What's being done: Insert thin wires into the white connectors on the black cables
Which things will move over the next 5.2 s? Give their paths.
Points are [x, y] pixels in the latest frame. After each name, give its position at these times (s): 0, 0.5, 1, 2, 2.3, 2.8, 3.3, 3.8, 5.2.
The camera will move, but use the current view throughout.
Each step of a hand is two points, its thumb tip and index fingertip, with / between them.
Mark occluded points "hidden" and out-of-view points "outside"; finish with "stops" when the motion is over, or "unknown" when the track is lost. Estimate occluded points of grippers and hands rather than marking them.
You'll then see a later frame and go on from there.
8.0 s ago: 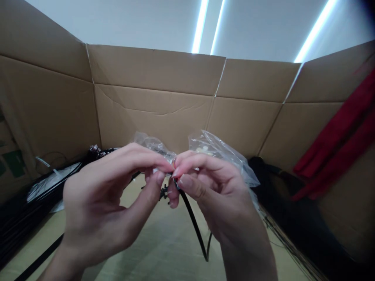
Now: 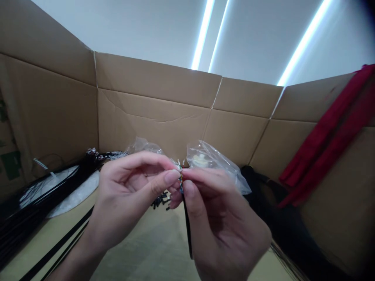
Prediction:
black cable with thin colored wires: [186, 215] [189, 216] [187, 216] [194, 223] [199, 223] [203, 217] [191, 215] [176, 209] [178, 218]
small white connector: [178, 169] [184, 172] [187, 172] [183, 178] [192, 180] [186, 182] [181, 172] [170, 169] [172, 177]
left hand: [180, 174]/[183, 172] [183, 178]/[187, 172] [190, 177]/[177, 172] [192, 178]/[168, 176] [193, 178]/[177, 177] [191, 188]/[200, 182] [181, 177]/[185, 183] [172, 172]/[177, 175] [165, 179]/[195, 203]
right hand: [186, 186]/[182, 176] [180, 181]/[184, 187] [183, 188]/[186, 192] [181, 193]/[192, 185] [195, 186]/[201, 189] [198, 173]/[215, 159] [191, 180]/[187, 181] [178, 181]/[173, 178] [178, 198]/[180, 197]

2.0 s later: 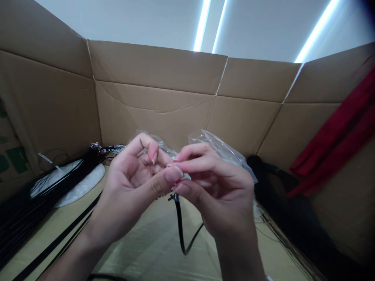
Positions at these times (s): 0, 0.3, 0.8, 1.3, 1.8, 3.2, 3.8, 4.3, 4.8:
black cable with thin colored wires: [179, 215] [185, 215] [191, 208] [178, 206] [164, 199] [163, 210] [168, 205] [163, 204] [157, 191]
small white connector: [171, 165] [181, 168] [175, 170] [170, 160] [158, 157] [159, 165] [157, 161] [159, 157] [161, 153]
left hand: [180, 165]/[156, 164] [182, 165]/[165, 165] [181, 176]/[189, 170] [170, 166]/[174, 171] [161, 160]/[165, 162] [153, 168]/[183, 193] [164, 177]/[186, 168] [168, 169]/[174, 172] [162, 153]/[164, 158]
right hand: [168, 182]/[176, 173] [182, 174]/[190, 177] [188, 160]/[208, 143] [181, 168]/[173, 169] [168, 170]/[161, 167] [164, 188]/[169, 186] [165, 185]/[172, 181] [159, 181]/[163, 180] [155, 162]/[156, 162]

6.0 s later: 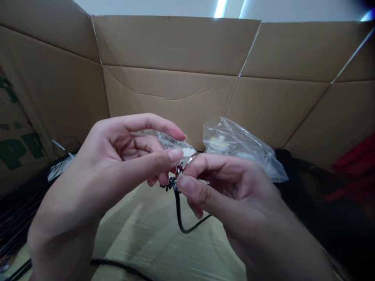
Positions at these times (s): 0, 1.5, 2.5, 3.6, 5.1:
black cable with thin colored wires: [178, 209] [179, 194] [182, 197] [183, 194] [192, 167]
small white connector: [179, 158] [174, 151] [178, 150] [183, 149] [192, 146]
left hand: [181, 152]/[187, 138] [182, 150]/[171, 133] [183, 139]/[169, 127] [185, 137]/[165, 128] [189, 142]/[175, 122]
right hand: [171, 175]/[178, 193] [166, 163]/[173, 162] [177, 152]/[179, 176] [180, 159]/[180, 165] [197, 154]/[190, 166]

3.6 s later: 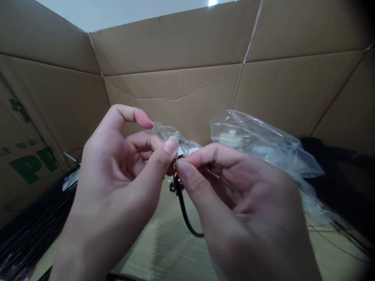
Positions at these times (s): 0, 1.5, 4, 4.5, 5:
black cable with thin colored wires: [182, 207] [190, 172] [275, 258] hidden hidden
small white connector: [179, 151] [187, 146] [251, 218] [231, 204] hidden
left hand: [180, 136]/[155, 128] [184, 141]/[163, 120] [247, 233]/[256, 220] [273, 261]/[263, 219] unknown
right hand: [177, 163]/[179, 170] [196, 155]/[187, 171] [305, 253]/[289, 238] unknown

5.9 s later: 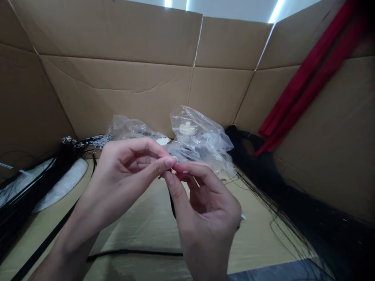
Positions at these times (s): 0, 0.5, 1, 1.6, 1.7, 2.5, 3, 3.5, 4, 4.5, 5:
black cable with thin colored wires: [172, 205] [149, 168] [138, 163] [149, 163] [150, 160] [155, 166] [135, 140] [149, 167] [143, 169] [146, 165] [148, 166]
small white connector: [175, 160] [151, 145] [118, 122] [126, 138] [124, 138] [128, 135] [130, 133] [131, 137] stops
left hand: [181, 164]/[179, 165] [158, 141]/[156, 147] [124, 119]/[128, 115] [135, 129]/[141, 113] [134, 128]/[140, 115] [143, 139]/[146, 142] [136, 131]/[135, 138] [135, 128]/[135, 117] [131, 131]/[130, 120] [136, 130]/[130, 123] [135, 129]/[129, 122]
right hand: [167, 171]/[172, 170] [147, 162]/[149, 167] [125, 127]/[128, 126] [129, 124]/[136, 129] [132, 125]/[138, 130] [134, 144]/[141, 154] [133, 134]/[131, 142] [134, 139]/[139, 148] [131, 142]/[138, 154] [133, 137]/[141, 146] [134, 136]/[140, 145]

